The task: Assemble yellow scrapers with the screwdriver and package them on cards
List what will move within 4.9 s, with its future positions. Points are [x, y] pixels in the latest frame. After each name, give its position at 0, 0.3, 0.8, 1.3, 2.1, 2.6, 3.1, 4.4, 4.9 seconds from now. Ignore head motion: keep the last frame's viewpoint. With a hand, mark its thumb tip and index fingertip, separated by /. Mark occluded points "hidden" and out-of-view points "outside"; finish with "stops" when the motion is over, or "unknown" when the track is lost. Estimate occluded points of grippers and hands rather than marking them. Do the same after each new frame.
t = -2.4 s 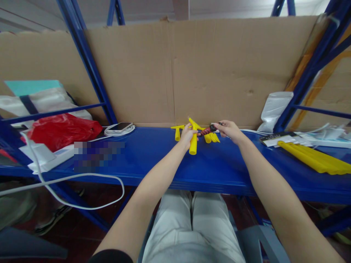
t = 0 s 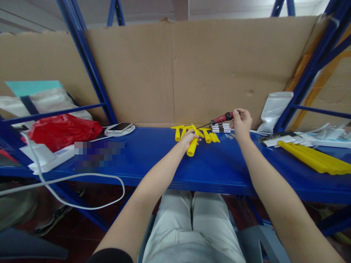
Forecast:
right hand: [233, 109]/[231, 109] [232, 108]/[231, 111] [235, 106]/[236, 115] [232, 107]/[230, 112] [236, 112]/[235, 116] [234, 108]/[236, 115] [236, 107]/[238, 116] [236, 106]/[236, 116] [237, 107]/[234, 115]

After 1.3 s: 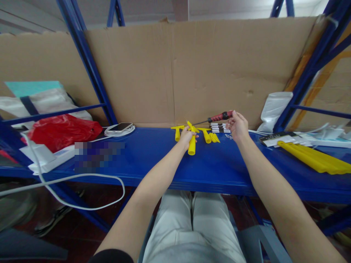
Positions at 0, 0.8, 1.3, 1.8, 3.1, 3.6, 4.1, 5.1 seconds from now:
left hand: [196, 134]/[191, 125] [199, 137]/[196, 128] [200, 137]/[197, 129] [199, 137]/[197, 129] [198, 136]/[193, 127] stops
right hand: [232, 107]/[230, 112] [236, 112]/[235, 116] [234, 108]/[235, 115] [236, 107]/[238, 116] [235, 106]/[235, 116] [237, 107]/[234, 115] [237, 107]/[238, 116] [236, 108]/[238, 118]

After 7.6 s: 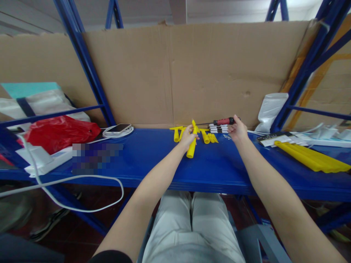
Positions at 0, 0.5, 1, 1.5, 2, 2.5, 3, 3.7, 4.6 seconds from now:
left hand: [198, 136]/[195, 123] [195, 134]/[191, 122] [194, 133]/[191, 122] [194, 133]/[191, 122] [194, 134]/[196, 123] [195, 137]/[197, 127] [192, 140]/[196, 130] stops

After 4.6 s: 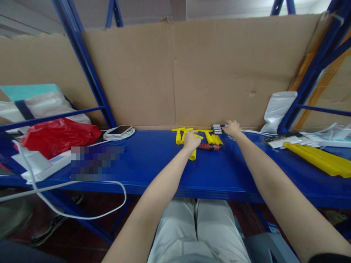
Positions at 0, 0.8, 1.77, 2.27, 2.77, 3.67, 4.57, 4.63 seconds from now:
yellow T-shaped scraper: [193, 146] [194, 146] [193, 147] [193, 147] [192, 140] [177, 132] [217, 147] [218, 147]
black and white packaging card: [225, 126] [223, 124] [208, 132] [210, 129] [212, 125] [203, 130] [206, 127] [206, 127]
left hand: [197, 138]/[198, 133] [196, 140]/[194, 134] [197, 140]/[198, 136] [195, 142]/[193, 134] [193, 133]/[190, 129] [180, 127]/[178, 127] [200, 130]/[202, 128] [198, 128]/[202, 127]
right hand: [223, 127]/[226, 121] [227, 122]/[230, 121] [211, 137]/[213, 131] [216, 129]/[218, 130] [219, 125]/[220, 126] [209, 129]/[214, 131] [211, 125]/[215, 127] [212, 124]/[215, 127]

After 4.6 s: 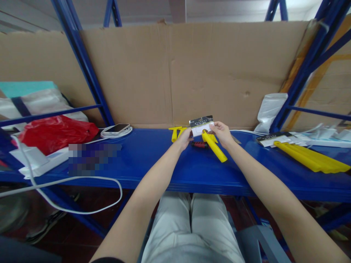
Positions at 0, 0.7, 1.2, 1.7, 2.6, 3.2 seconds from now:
left hand: [194, 127]/[198, 126] [194, 129]/[191, 125] stops
right hand: [207, 123]/[210, 126] [208, 124]/[212, 127] [209, 126]/[211, 127] [200, 137]/[201, 131] [204, 135]/[201, 132] [205, 134]/[200, 126]

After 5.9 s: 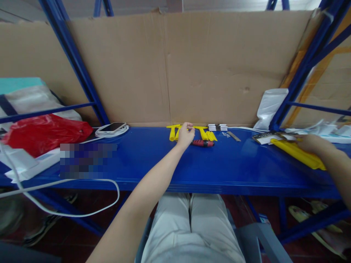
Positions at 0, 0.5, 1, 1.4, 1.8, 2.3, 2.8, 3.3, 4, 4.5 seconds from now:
yellow T-shaped scraper handle: [172, 133] [172, 133] [172, 133] [172, 133] [172, 132] [176, 132] [181, 130] [204, 128] [201, 132] [197, 131]
left hand: [193, 129]/[193, 126] [193, 130]/[194, 127] [188, 131]/[190, 128] [179, 135]/[172, 129] [179, 136]/[175, 130] [181, 131]/[178, 131] [179, 128]/[180, 126] [196, 129]/[198, 126] [199, 136]/[197, 136] [197, 135]/[195, 134]

